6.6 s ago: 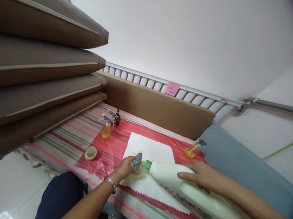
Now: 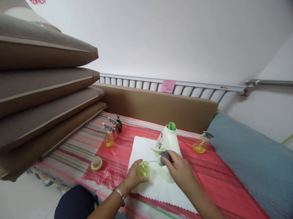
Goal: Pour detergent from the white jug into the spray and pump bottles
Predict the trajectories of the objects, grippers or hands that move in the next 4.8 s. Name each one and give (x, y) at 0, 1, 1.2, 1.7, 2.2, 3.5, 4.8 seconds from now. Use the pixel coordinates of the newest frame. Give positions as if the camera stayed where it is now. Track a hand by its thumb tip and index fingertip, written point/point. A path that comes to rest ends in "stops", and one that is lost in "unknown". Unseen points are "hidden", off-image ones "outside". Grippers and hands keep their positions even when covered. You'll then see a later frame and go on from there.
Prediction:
yellow spray bottle: (143, 171) (144, 171) (144, 172) (144, 172) (144, 184) (143, 177) (141, 176)
gray trigger spray head: (164, 156) (150, 154) (150, 157) (150, 159) (148, 160) (147, 157) (146, 158)
left hand: (147, 180)/(142, 159) (148, 183)/(143, 161) (148, 184)/(143, 161) (147, 184)/(143, 161) (145, 169)/(149, 162) (149, 167)/(146, 160) (149, 172)/(149, 163)
right hand: (163, 156)/(163, 156) (147, 161)/(150, 161) (147, 163)/(149, 162) (146, 165)/(149, 164) (145, 164)/(147, 164) (144, 155)/(148, 157) (144, 156)/(148, 158)

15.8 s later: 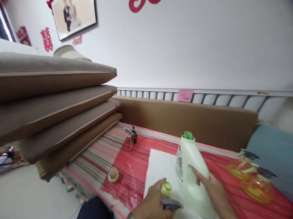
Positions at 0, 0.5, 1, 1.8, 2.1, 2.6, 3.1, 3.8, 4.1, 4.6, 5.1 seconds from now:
white detergent jug: (193, 176) outside outside outside outside outside stops
right hand: (194, 170)/(201, 182) (237, 210)/outside (231, 213)/outside (228, 206)/(236, 210) (228, 206)/(234, 207) (224, 202)/(232, 203) (226, 203)/(235, 206) stops

